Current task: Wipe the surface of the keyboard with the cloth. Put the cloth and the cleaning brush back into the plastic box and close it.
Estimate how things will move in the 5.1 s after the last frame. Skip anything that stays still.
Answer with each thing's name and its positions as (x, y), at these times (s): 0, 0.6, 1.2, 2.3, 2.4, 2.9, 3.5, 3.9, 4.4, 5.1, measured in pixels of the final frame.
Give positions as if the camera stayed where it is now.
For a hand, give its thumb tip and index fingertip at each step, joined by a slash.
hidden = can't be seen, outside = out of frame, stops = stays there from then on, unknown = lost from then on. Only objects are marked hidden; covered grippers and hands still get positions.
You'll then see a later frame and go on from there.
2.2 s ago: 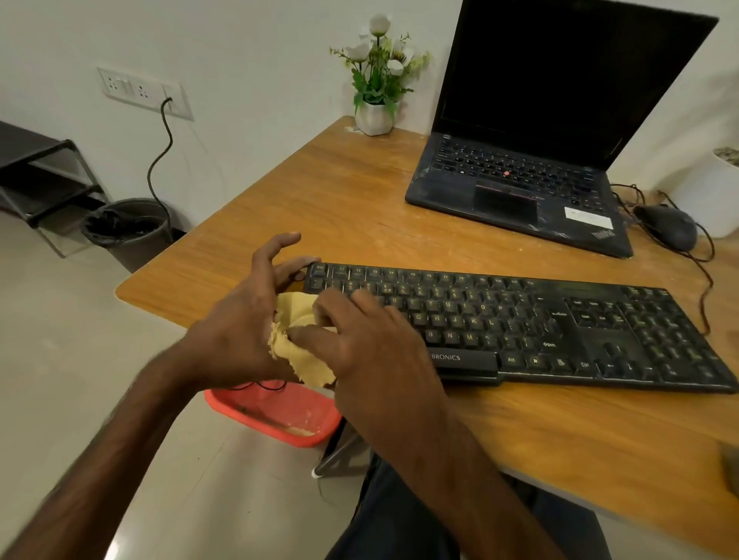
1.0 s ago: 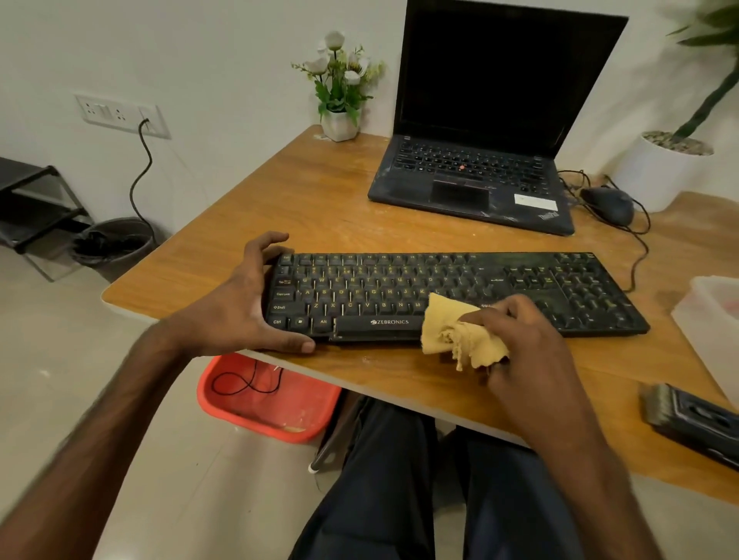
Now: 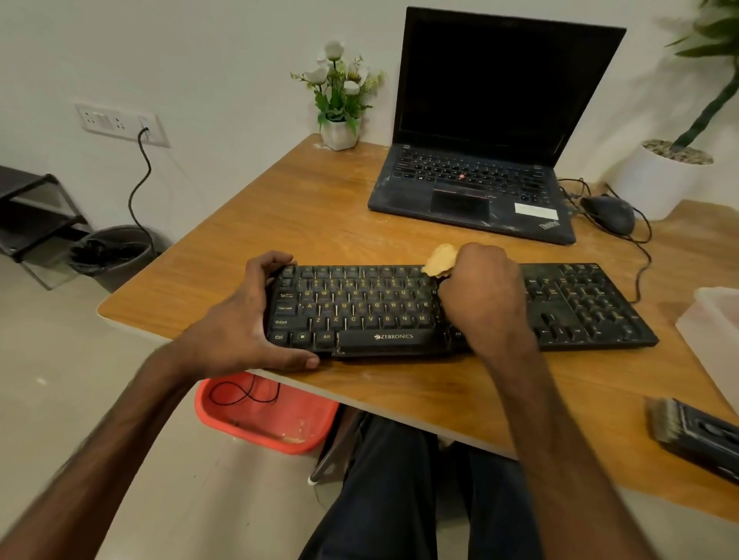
black keyboard: (450, 308) (457, 309) (467, 305) (475, 303) (477, 303) (458, 304) (450, 300) (436, 295) stops
yellow cloth: (441, 261) (453, 253) (276, 265) (323, 268) (335, 267) (479, 246) (438, 286) (503, 297) (633, 314) outside
left hand: (314, 369)/(295, 255) (289, 376)/(282, 245) (295, 364)/(257, 229) (297, 360)/(276, 240) (300, 360)/(279, 242) (302, 360)/(280, 246) (303, 349)/(280, 249) (381, 293)/(359, 239) (698, 423)/(627, 281) outside
right hand: (452, 271)/(457, 269) (465, 249)/(475, 250) (293, 261)/(274, 244) (348, 263)/(318, 253) (363, 262)/(331, 248) (489, 256)/(485, 223) (441, 287)/(430, 263) (525, 292)/(507, 272) (652, 319)/(631, 290) outside

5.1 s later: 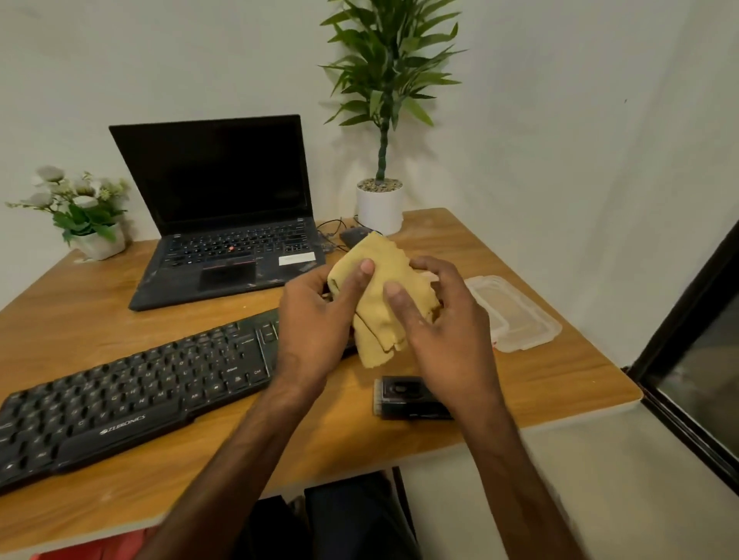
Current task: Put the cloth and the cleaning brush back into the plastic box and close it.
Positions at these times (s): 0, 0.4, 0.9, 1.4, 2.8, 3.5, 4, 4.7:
yellow cloth: (379, 294) (423, 287) (425, 268) (452, 272) (433, 308) (444, 317) stops
black cleaning brush: (412, 397) (412, 397) (412, 397) (412, 397) (412, 397) (409, 394) (417, 389) (457, 299)
left hand: (366, 266)/(368, 273) (407, 293)/(409, 281) (402, 284)/(409, 271) (422, 267)/(436, 264) (407, 297)/(408, 278) (398, 417)/(399, 371) (396, 410)/(395, 358) (440, 298)/(438, 273)
right hand: (395, 276)/(409, 257) (406, 301)/(425, 287) (418, 312)/(426, 304) (449, 263)/(463, 246) (436, 298)/(430, 284) (405, 409)/(387, 377) (406, 416)/(411, 351) (444, 312)/(475, 266)

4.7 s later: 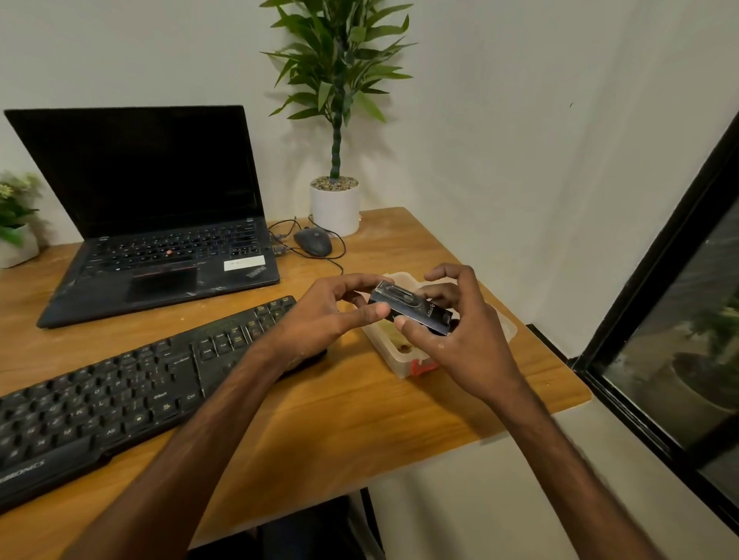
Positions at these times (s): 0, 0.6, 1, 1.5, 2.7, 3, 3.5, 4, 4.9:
black cleaning brush: (412, 307) (409, 298) (393, 308) (399, 320) (404, 318) (406, 317) (406, 317) (406, 317) (405, 266)
clear plastic box with red latches: (410, 335) (410, 335) (410, 335) (410, 335) (410, 335) (410, 335) (410, 335) (411, 322) (407, 280)
clear plastic lid: (499, 323) (499, 323) (499, 323) (499, 323) (411, 321) (401, 330) (413, 317) (414, 307) (407, 267)
left hand: (393, 307)/(392, 280) (385, 295)/(380, 271) (366, 301)/(367, 289) (373, 310)/(365, 285) (373, 315)/(348, 287) (374, 299)/(360, 289) (386, 294)/(368, 285) (377, 278)/(367, 271) (399, 269)/(374, 247)
right hand: (397, 322)/(429, 272) (394, 312)/(424, 272) (382, 326)/(407, 290) (401, 335)/(409, 288) (403, 367)/(395, 328) (401, 407)/(389, 333) (436, 308)/(427, 285) (450, 296)/(442, 275) (437, 261)/(436, 246)

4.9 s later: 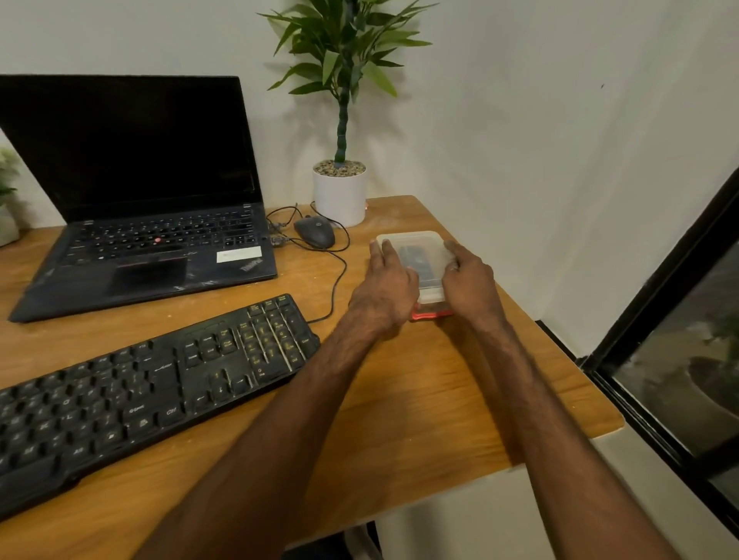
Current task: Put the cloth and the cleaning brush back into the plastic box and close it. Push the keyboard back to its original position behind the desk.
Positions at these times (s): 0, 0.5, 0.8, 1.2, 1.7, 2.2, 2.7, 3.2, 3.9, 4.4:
black keyboard: (121, 398) (121, 398) (121, 397) (131, 383) (143, 282) (179, 126) (180, 263) (194, 264) (193, 264) (186, 263)
left hand: (409, 268)/(382, 242) (154, 352)/(109, 269) outside outside outside outside outside outside (6, 271)/outside (52, 300)/outside
right hand: (452, 260)/(451, 242) (304, 305)/(322, 277) (265, 328)/(286, 315) (292, 317)/(296, 297) (307, 241)/(300, 235) (328, 64)/(314, 83) (295, 211)/(306, 217) (206, 304)/(240, 301) (279, 286)/(288, 278) (274, 290)/(309, 252)

